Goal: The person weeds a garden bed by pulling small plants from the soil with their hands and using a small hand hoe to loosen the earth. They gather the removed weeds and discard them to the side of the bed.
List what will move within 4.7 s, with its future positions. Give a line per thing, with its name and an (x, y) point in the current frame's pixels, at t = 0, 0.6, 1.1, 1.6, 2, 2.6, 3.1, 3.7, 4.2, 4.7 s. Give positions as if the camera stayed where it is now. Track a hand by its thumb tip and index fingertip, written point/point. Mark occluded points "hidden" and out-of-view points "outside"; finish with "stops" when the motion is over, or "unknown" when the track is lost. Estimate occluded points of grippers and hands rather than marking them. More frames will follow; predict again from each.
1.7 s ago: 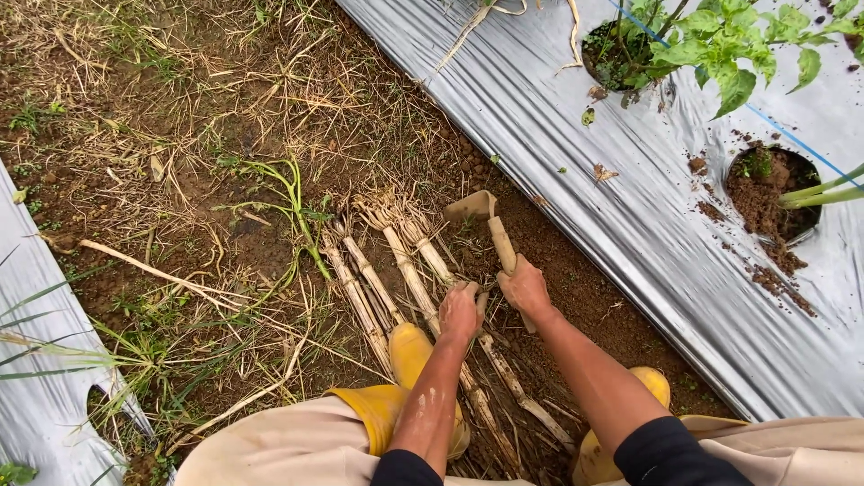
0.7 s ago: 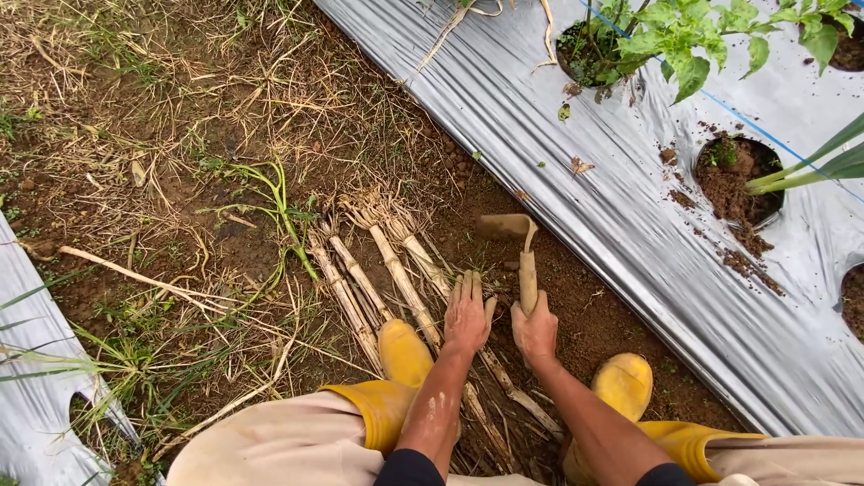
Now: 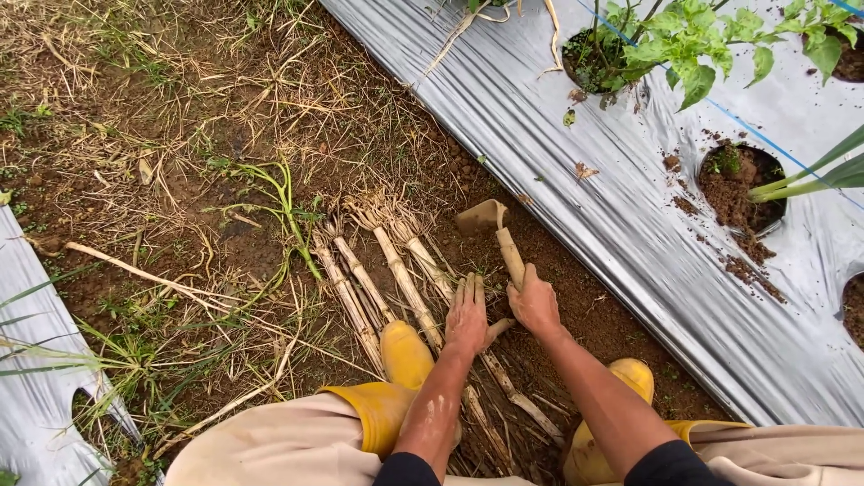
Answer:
small hand hoe with wooden handle: (509, 251) (504, 253) (528, 300) (544, 271) (545, 269) (538, 294) (523, 304) (528, 269) (516, 253) (499, 241)
right hand: (507, 288)/(518, 277) (501, 295)/(514, 279) (524, 342)/(538, 325) (533, 311)/(547, 300) (530, 307)/(546, 297) (526, 331)/(540, 321) (516, 344)/(528, 330) (510, 305)/(525, 301) (504, 291)/(519, 284) (492, 278)/(505, 271)

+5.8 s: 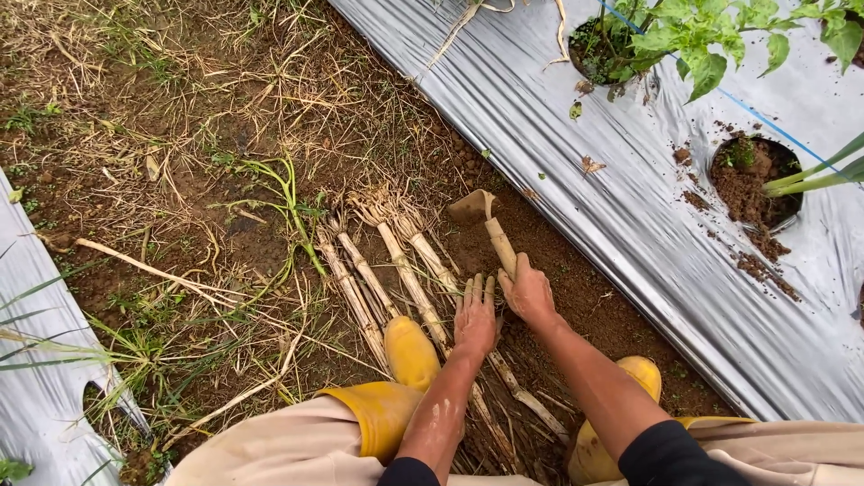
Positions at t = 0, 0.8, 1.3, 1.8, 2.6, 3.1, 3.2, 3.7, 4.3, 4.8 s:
small hand hoe with wooden handle: (498, 239) (497, 238) (518, 266) (541, 313) (580, 312) (562, 309) (562, 307) (563, 283) (566, 276) (566, 276)
left hand: (502, 324)/(491, 281) (505, 322)/(492, 281) (501, 323)/(490, 280) (506, 320)/(502, 275) (508, 328)/(504, 280) (508, 326)/(475, 277) (507, 328)/(473, 279) (508, 330)/(473, 290) (503, 332)/(478, 282) (484, 336)/(476, 287)
right hand: (499, 275)/(511, 270) (497, 273)/(509, 269) (520, 306)/(531, 299) (527, 350)/(537, 344) (550, 334)/(560, 336) (533, 335)/(545, 335) (534, 334)/(546, 335) (538, 310)/(551, 311) (522, 307)/(531, 290) (505, 310)/(521, 288)

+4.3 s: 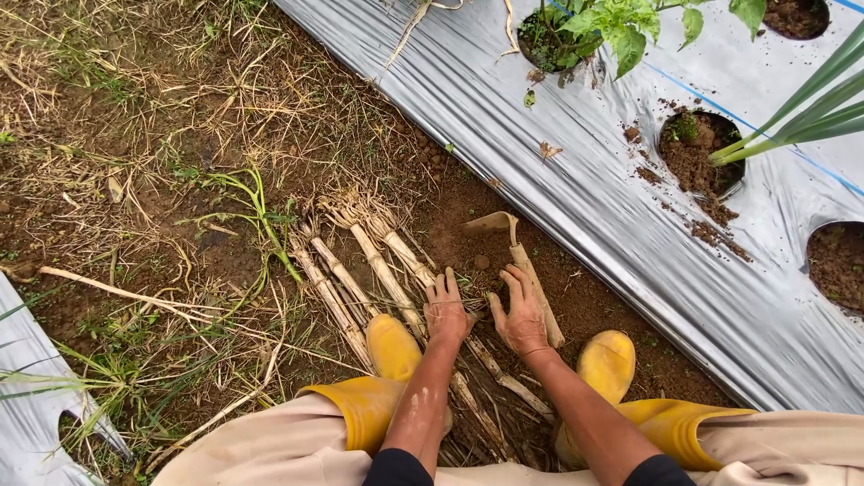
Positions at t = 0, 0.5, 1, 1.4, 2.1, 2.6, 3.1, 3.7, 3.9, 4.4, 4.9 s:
clump of pulled weeds and soil: (474, 300) (467, 289) (459, 292) (454, 294) (456, 294) (459, 291) (469, 299) (488, 286) (502, 273) (552, 257) (744, 304)
left hand: (478, 319)/(449, 272) (459, 325)/(448, 278) (469, 323)/(439, 281) (453, 305)/(441, 328) (443, 309)/(439, 309) (455, 301)/(438, 301) (449, 299)/(444, 301) (464, 283)/(459, 276) (477, 273)/(472, 263) (522, 249)/(523, 232) (727, 275)/(731, 261)
right hand: (491, 292)/(498, 274) (476, 297)/(491, 274) (456, 285)/(463, 255) (444, 289)/(443, 269) (459, 290)/(451, 284) (460, 294)/(456, 291) (480, 291)/(470, 291) (500, 273)/(491, 268) (516, 258)/(511, 249) (572, 244)/(565, 235) (763, 298)/(734, 290)

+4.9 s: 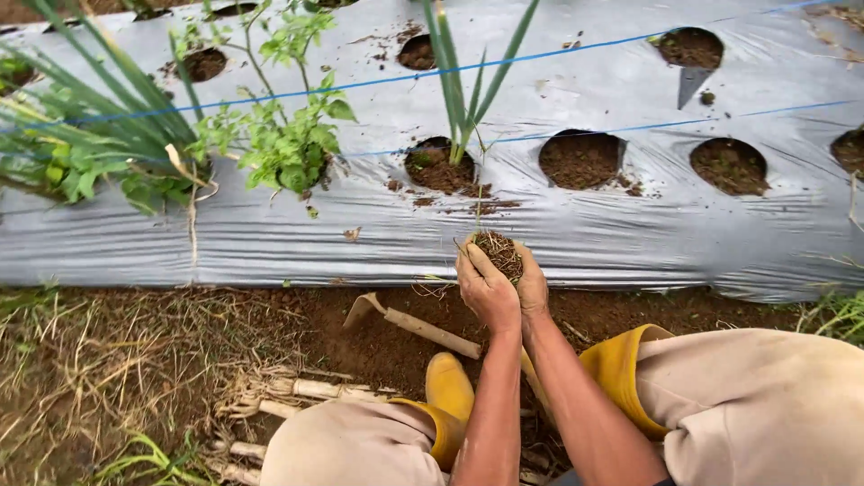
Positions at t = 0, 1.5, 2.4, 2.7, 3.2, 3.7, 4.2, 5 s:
small hand hoe with wooden handle: (408, 323) (408, 323) (408, 323) (408, 323) (408, 323) (423, 333) (399, 342) outside
clump of pulled weeds and soil: (497, 255) outside hidden hidden hidden hidden hidden hidden
left hand: (469, 249)/(470, 236) outside (754, 276)/(756, 280) (639, 270)/(644, 274) (495, 302)/(504, 309) (420, 366)/(432, 368) (402, 413)/(411, 407) outside
right hand: (512, 239)/(502, 244) outside (762, 276)/(749, 275) (648, 267)/(642, 269) (514, 311)/(514, 308) (459, 359)/(459, 340) (416, 384)/(427, 374) outside

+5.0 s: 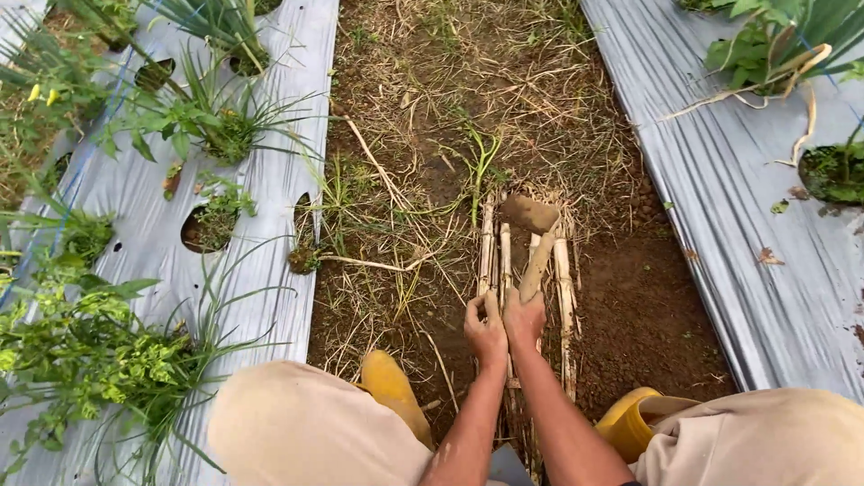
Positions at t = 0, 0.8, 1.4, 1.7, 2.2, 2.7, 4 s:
small hand hoe with wooden handle: (540, 257) (443, 260) (357, 327) (344, 340) (320, 366) (321, 374) (321, 374)
left hand: (480, 289)/(485, 293) (382, 293)/(397, 296) (255, 401)/(276, 394) (246, 429)/(262, 421) (196, 478)/(207, 470) outside outside
right hand: (504, 293)/(516, 299) (418, 305)/(433, 309) (343, 364)/(354, 371) (321, 371)/(347, 374) (288, 401)/(326, 397) outside outside

